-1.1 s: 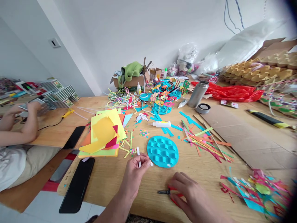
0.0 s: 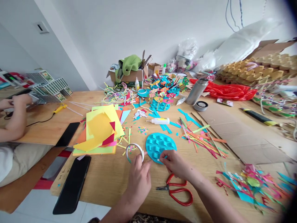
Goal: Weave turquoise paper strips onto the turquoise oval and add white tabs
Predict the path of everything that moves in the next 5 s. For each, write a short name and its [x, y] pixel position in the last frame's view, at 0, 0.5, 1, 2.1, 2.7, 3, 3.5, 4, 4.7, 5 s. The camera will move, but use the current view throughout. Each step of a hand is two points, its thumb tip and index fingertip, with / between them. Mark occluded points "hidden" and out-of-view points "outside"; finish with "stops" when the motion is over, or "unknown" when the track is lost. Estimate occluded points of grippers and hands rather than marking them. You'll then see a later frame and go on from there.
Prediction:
thin white tape roll: [135, 154] [140, 156] [141, 157] [143, 158] [144, 158] [144, 158] [143, 158] [142, 158] [120, 144] [125, 150]
left hand: [144, 168]/[154, 162] [146, 173]/[154, 160] [146, 175]/[153, 161] [148, 172]/[155, 160] [149, 171]/[156, 162] [149, 170]/[155, 162] [149, 171]/[155, 162] [148, 172]/[155, 161] [127, 151]/[121, 138] [130, 152]/[130, 140]
right hand: [161, 158]/[161, 163] [159, 158]/[159, 163] [158, 157]/[158, 162] [159, 158]/[158, 163] [159, 157]/[159, 163] [160, 158]/[160, 166] [165, 169]/[156, 161] [168, 171]/[158, 161] [180, 155]/[178, 153] [170, 162]/[164, 159]

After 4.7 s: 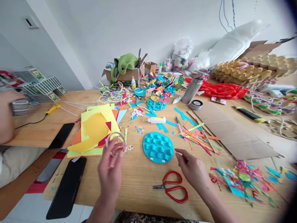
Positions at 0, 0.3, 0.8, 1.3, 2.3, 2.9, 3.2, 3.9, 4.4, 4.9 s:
thin white tape roll: [116, 144] [121, 151] [133, 158] [149, 165] [144, 163] [149, 167] [150, 167] [150, 169] stops
left hand: [122, 152]/[117, 138] [126, 152]/[126, 141] [142, 170]/[155, 161] [156, 183]/[165, 184] [150, 159]/[147, 162] [154, 163]/[152, 165] [154, 164]/[152, 166] [155, 166]/[153, 166] [156, 168]/[153, 167] [155, 168]/[154, 168]
right hand: [176, 154]/[173, 152] [166, 161]/[160, 158] [161, 165]/[151, 159] [159, 165]/[157, 171] [174, 185]/[171, 186] [167, 191]/[172, 195] [164, 191]/[170, 195] [162, 189]/[168, 195] [162, 189]/[168, 196] [165, 186]/[173, 196]

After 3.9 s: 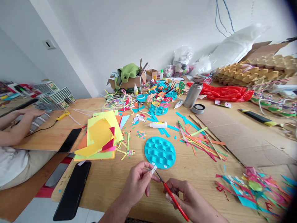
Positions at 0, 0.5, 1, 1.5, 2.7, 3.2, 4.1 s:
red-handled scissors: [170, 194] [170, 194] [172, 195] [174, 189] [174, 197] stops
thin white tape roll: [150, 173] [150, 174] [150, 174] [144, 163] [143, 159] [143, 158] [144, 128]
small white tape tab: [155, 167] [155, 167] [155, 169] [157, 171] [155, 162] [158, 160] [166, 138]
left hand: [155, 170]/[154, 171] [155, 172]/[154, 172] [155, 173]/[154, 172] [155, 168]/[150, 152] [154, 160]/[145, 149] [153, 157]/[144, 146] [152, 135]/[160, 131]
right hand: [162, 194]/[169, 202] [162, 194]/[169, 202] [165, 191]/[174, 202] [171, 189]/[177, 194] [158, 164]/[158, 169] [159, 157]/[163, 164] [166, 140]/[169, 141]

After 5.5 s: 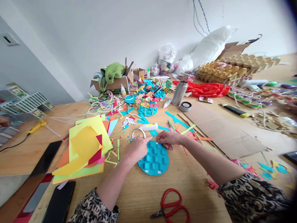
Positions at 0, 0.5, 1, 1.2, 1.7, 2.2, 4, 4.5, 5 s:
red-handled scissors: [171, 209] [171, 209] [171, 209] [171, 209] [171, 209] [171, 209] [169, 193] [161, 191] [161, 192]
thin white tape roll: [138, 136] [138, 136] [138, 136] [138, 136] [137, 135] [139, 151] [136, 167] [138, 170] [139, 172]
left hand: [144, 143]/[152, 136] [144, 144]/[152, 137] [144, 143]/[152, 137] [144, 143]/[152, 137] [143, 143]/[154, 138] [147, 167]/[159, 174] [141, 163]/[138, 164] [143, 166]/[140, 166] [145, 168]/[142, 169]
right hand: [157, 144]/[160, 144] [156, 145]/[160, 144] [155, 145]/[160, 142] [154, 145]/[160, 143] [152, 140]/[160, 140] [147, 153]/[148, 154] [164, 195]/[168, 197] [153, 188]/[159, 191] [151, 191]/[159, 193]

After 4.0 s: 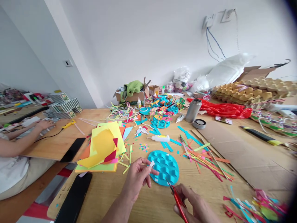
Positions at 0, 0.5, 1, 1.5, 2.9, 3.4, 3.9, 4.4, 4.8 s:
red-handled scissors: [178, 201] [170, 197] [170, 197] [171, 198] [173, 191] [174, 200] [171, 216] [171, 208] [171, 208]
thin white tape roll: [148, 168] [150, 171] [151, 173] [151, 174] [143, 163] [144, 163] [147, 168] [146, 163] [130, 148]
small white tape tab: hidden hidden [156, 168] [156, 169] hidden [153, 173] [155, 171] [156, 171] [157, 160]
left hand: [153, 164]/[150, 167] [155, 167]/[152, 169] [157, 170]/[153, 172] [157, 172]/[152, 172] [152, 171]/[152, 173] [155, 173]/[151, 176] [155, 167]/[151, 174] [156, 168]/[154, 173] [126, 147]/[123, 136]
right hand: [173, 203]/[177, 207] [162, 193]/[168, 198] [160, 195]/[168, 200] [160, 198]/[169, 204] [170, 190]/[175, 192] [169, 194]/[175, 200] [174, 209]/[174, 218] [155, 170]/[159, 179] [165, 148]/[167, 151]

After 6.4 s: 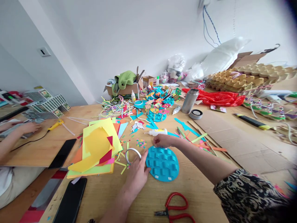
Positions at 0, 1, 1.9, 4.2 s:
thin white tape roll: [133, 157] [134, 157] [135, 152] [150, 133]
left hand: [148, 168]/[148, 150] [148, 169]/[147, 150] [149, 165]/[154, 157] [155, 129]/[154, 130]
right hand: [153, 148]/[154, 147] [152, 144]/[153, 140] [154, 140]/[157, 145] unknown

